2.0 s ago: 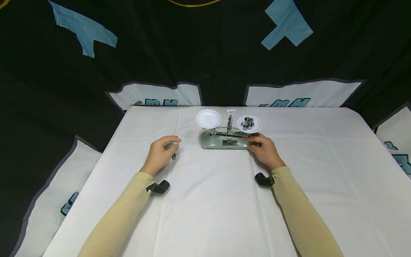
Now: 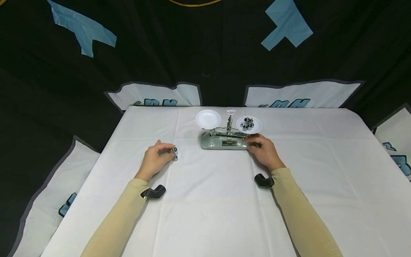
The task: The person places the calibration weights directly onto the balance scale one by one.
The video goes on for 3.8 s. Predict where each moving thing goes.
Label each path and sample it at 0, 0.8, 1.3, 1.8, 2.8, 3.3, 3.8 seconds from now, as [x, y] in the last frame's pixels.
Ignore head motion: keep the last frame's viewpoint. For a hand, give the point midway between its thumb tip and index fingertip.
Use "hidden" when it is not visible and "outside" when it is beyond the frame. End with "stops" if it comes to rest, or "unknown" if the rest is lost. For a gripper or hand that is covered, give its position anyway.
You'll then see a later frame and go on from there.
larger steel calibration weight: [175, 151] [174, 151] [168, 147] [163, 129] [202, 112] [211, 114] [212, 116]
left hand: [169, 150] [171, 151] [166, 147] [161, 130] [200, 113] [208, 114] [209, 116]

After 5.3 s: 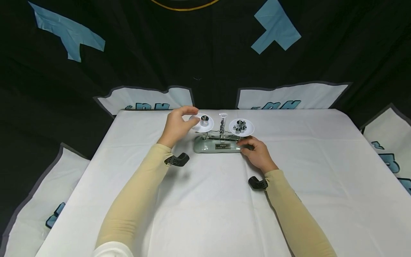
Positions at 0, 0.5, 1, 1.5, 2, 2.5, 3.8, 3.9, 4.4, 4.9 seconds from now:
left hand: [193, 114] [165, 115] [152, 131] [154, 150] [156, 158] [159, 159] [165, 162] stops

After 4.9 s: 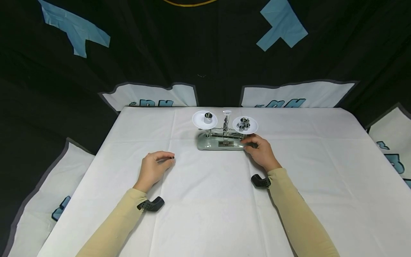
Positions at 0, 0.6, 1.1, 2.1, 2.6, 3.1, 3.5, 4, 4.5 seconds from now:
smaller steel calibration weight: [172, 158] [173, 149] [176, 127] [198, 116] [200, 117] [201, 118] [201, 120] stops
left hand: [169, 157] [170, 148] [172, 127] [194, 116] [196, 116] [196, 118] [197, 119] [194, 117] [173, 118]

